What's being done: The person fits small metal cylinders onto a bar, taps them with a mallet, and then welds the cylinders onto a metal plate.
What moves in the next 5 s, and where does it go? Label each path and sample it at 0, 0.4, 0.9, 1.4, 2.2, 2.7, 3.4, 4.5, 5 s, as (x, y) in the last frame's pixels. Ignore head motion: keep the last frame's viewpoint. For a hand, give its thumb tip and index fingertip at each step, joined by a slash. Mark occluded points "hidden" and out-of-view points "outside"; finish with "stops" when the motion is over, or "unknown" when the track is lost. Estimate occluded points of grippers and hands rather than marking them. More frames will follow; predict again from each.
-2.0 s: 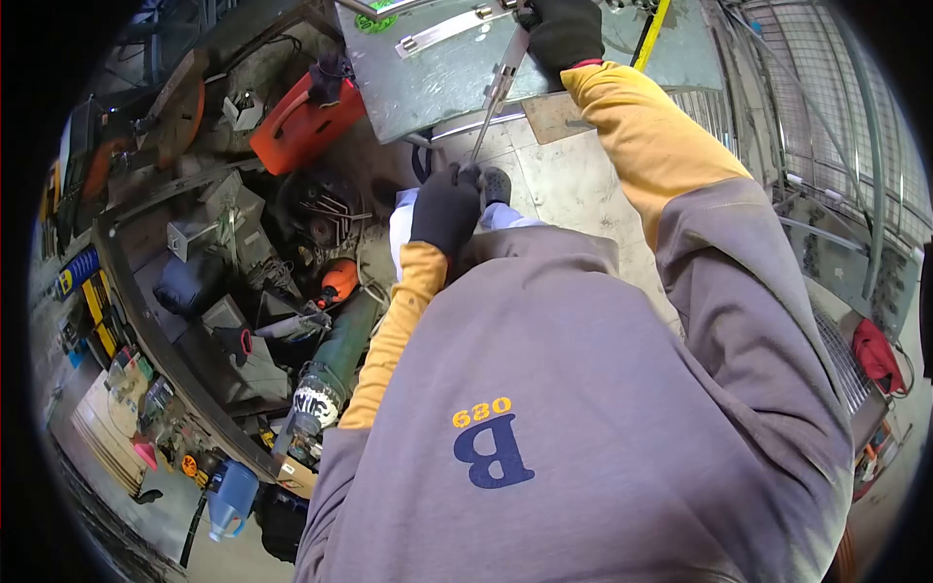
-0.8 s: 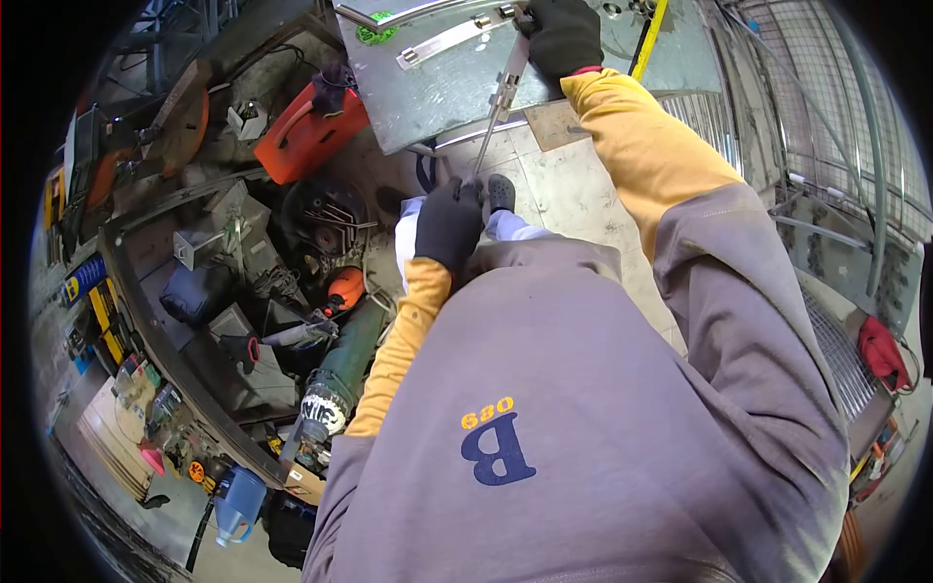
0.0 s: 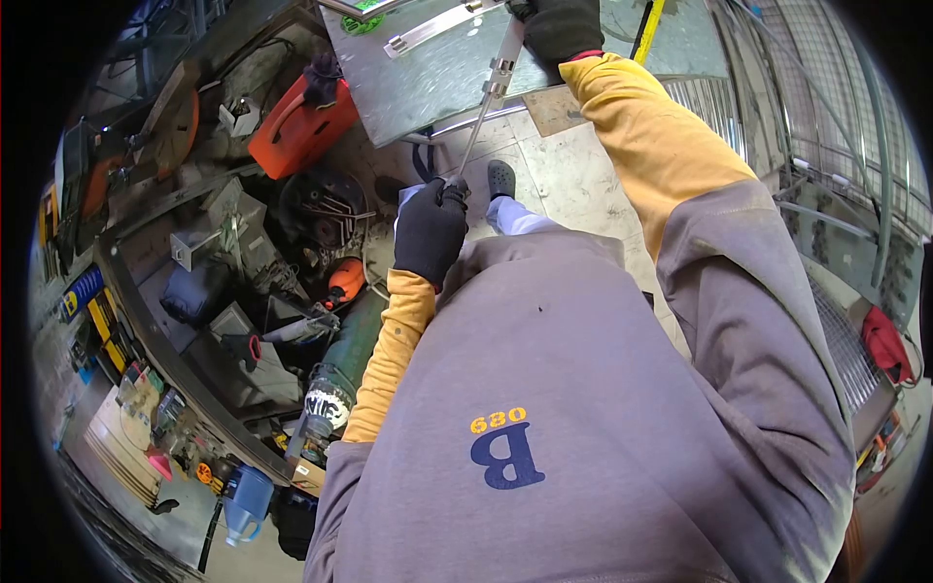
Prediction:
flat steel bar with cylinders: (510, 47) (511, 46) (512, 43) (513, 42) (512, 45) (510, 46) (511, 42) (515, 35) (581, 38)
round file with black and yellow handle: (468, 153) (477, 149) (480, 144) (484, 132) (489, 131) (492, 118) (486, 126) (330, 269) (343, 274)
left hand: (455, 182)/(455, 199) (468, 173)/(477, 197) (471, 175)/(481, 195) (477, 159)/(479, 173) (487, 151)/(502, 172) (489, 136)/(503, 163) (481, 150)/(491, 175) (337, 296)/(356, 292) (350, 295)/(369, 290)
right hand: outside outside outside outside outside outside outside outside (589, 29)/outside

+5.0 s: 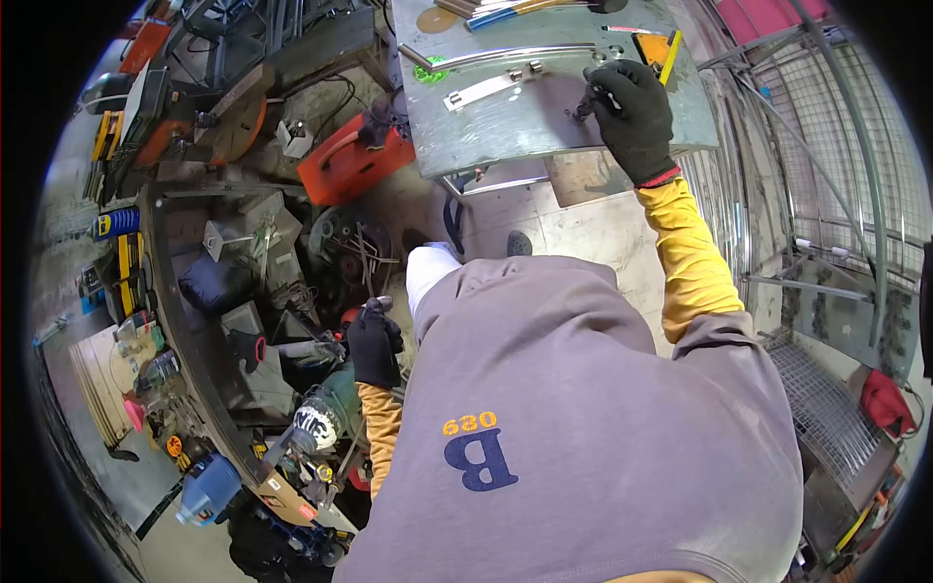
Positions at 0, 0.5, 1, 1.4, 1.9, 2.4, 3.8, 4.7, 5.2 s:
flat steel bar with cylinders: (589, 102) (580, 120) (588, 140) (575, 141) (566, 155) (553, 163) (539, 124) stops
round file with black and yellow handle: (369, 283) (421, 137) (444, 113) (433, 125) (446, 145) (423, 160) (493, 208) (480, 199) (492, 189)
left hand: (371, 302)/(388, 304) (450, 164)/(462, 151) (479, 165)/(487, 144) (476, 170)/(484, 143) (476, 197)/(486, 173) (460, 209)/(468, 179) (483, 242)/(481, 218) (460, 230)/(459, 240) (476, 212)/(475, 223)
right hand: (596, 96)/(590, 72) (633, 100)/(637, 91) (656, 119)/(672, 104) (631, 119)/(634, 107) (613, 123)/(614, 111) (619, 129)/(623, 113) (519, 149)/(522, 128) (547, 120)/(528, 91) (545, 99)/(565, 69)

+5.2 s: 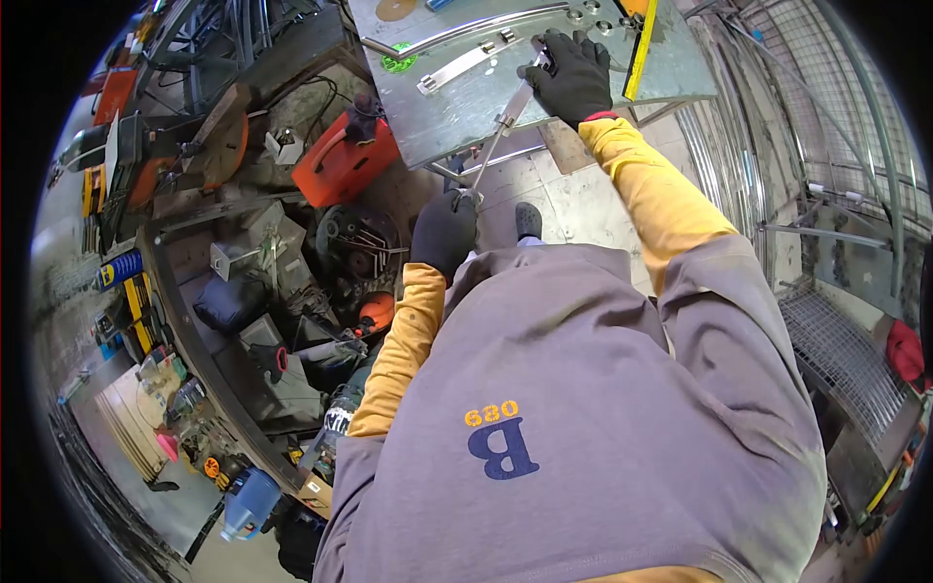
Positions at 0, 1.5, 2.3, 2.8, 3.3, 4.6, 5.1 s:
round file with black and yellow handle: (483, 169) (500, 169) (512, 150) (507, 153) (502, 181) (500, 170) (501, 169)
left hand: (469, 196)/(470, 207) (493, 195)/(496, 207) (507, 181)/(513, 194) (504, 178)/(499, 185) (495, 198)/(496, 212) (492, 197)/(491, 205) (492, 195)/(490, 206)
right hand: (523, 67)/(539, 33) (527, 69)/(525, 56) stops

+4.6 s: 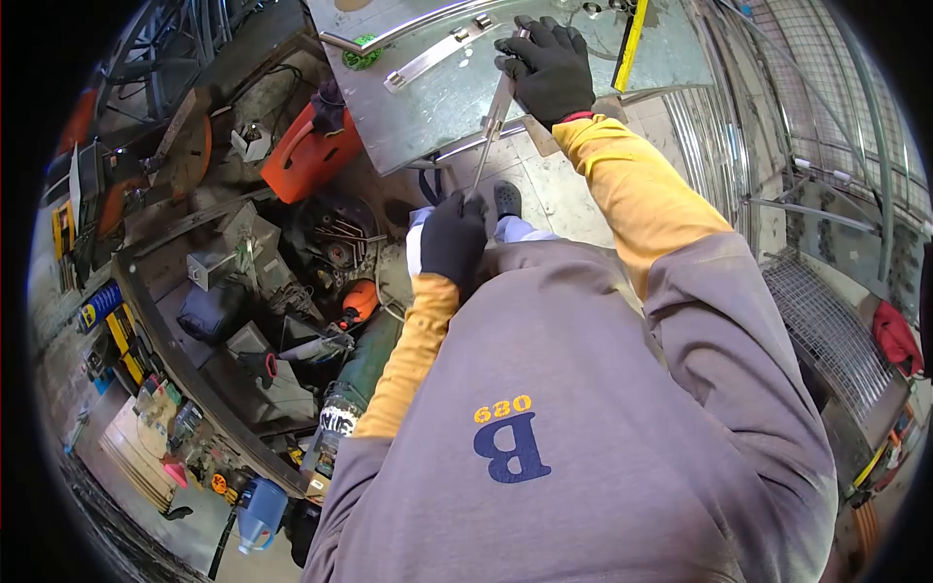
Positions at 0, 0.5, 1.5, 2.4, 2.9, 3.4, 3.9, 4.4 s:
round file with black and yellow handle: (480, 169) (480, 168) (481, 174) (478, 185) (477, 185) (473, 181) (474, 185) (395, 263)
left hand: (472, 200)/(471, 206) (472, 197)/(470, 207) (473, 205)/(473, 212) (474, 207)/(477, 220) (470, 209)/(470, 215) (468, 205)/(465, 215) (468, 207)/(471, 220) (395, 287)/(406, 285)

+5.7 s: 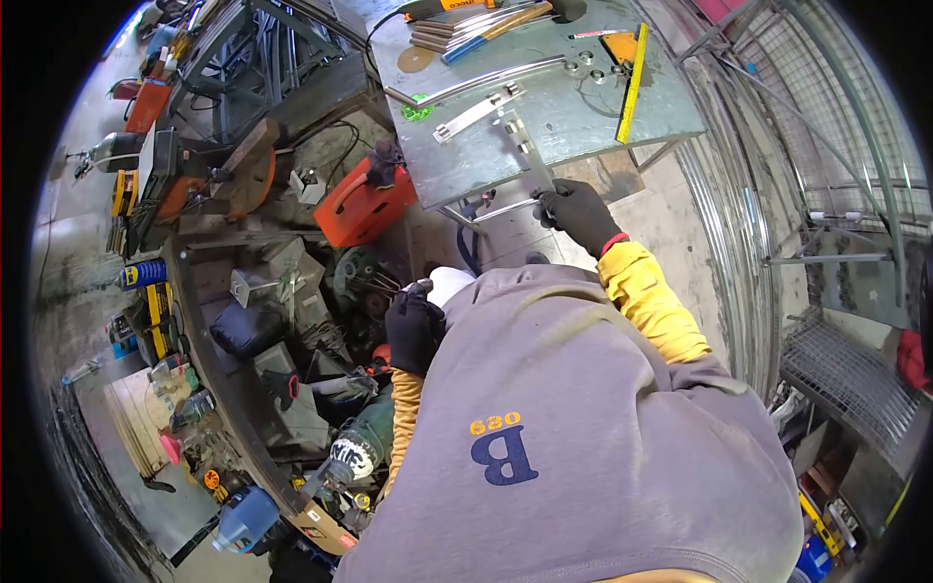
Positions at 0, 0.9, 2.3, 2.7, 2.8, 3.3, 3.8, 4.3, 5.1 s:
flat steel bar with cylinders: (529, 160) (473, 205) (588, 137) (551, 118) (537, 113) (542, 156) (554, 126) (613, 65) (633, 92)
round file with black and yellow handle: (402, 289) (412, 151) (521, 111) (494, 129) stops
left hand: (417, 286)/(430, 286) (416, 171)/(436, 155) (515, 136)/(519, 111) (520, 122)/(526, 104) (511, 117)/(517, 103) (523, 119)/(538, 117) (542, 91)/(567, 104) (582, 57)/(606, 59) (609, 63)/(612, 69)
right hand: (540, 196)/(535, 196) (497, 234)/(473, 225) (588, 166)/(583, 145) (573, 157)/(579, 129) (564, 154)/(569, 126) (522, 179)/(517, 170) (569, 123)/(535, 120) (638, 63)/(604, 41) (652, 91)/(626, 90)

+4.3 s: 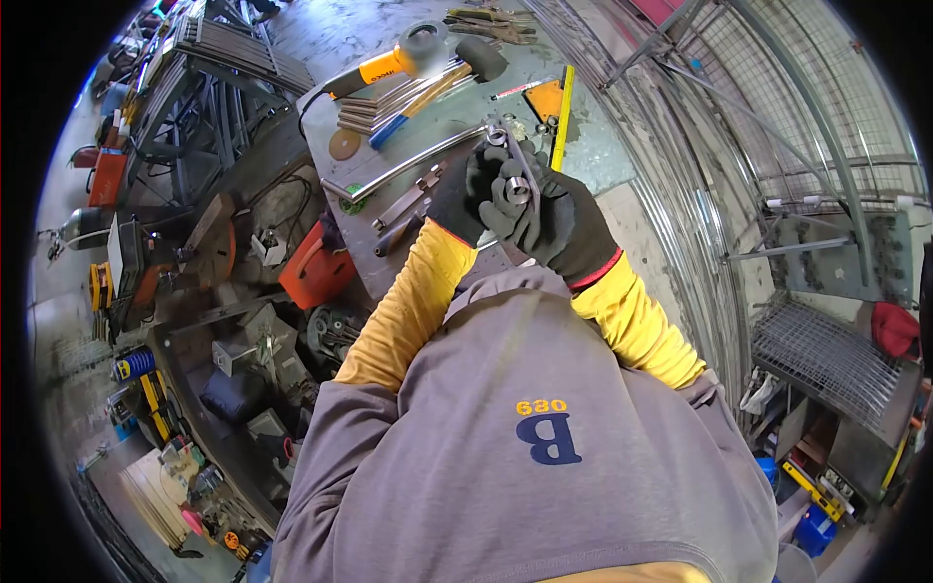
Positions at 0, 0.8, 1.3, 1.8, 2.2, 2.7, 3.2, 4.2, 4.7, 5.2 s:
flat steel bar with cylinders: (520, 165) (545, 182) (634, 219) (633, 202) stops
rubber mallet with wooden handle: (434, 90) (434, 90) (438, 87) (487, 82) (601, 193) (615, 181) (621, 156) (621, 194) (607, 194) (600, 178)
left hand: (492, 151)/(517, 147) (522, 148)/(529, 146) (433, 105)/(423, 83) (485, 115)/(490, 128) (601, 212)/(597, 188) (625, 193)/(615, 169) (630, 173)/(614, 160) (619, 212)/(604, 191) (604, 214)/(593, 197) (603, 198)/(589, 186)
right hand: (541, 169)/(504, 152) (560, 190)/(534, 193) (636, 230)/(631, 232) (635, 212)/(632, 217) (637, 210)/(637, 212) (637, 214)/(636, 220) stops

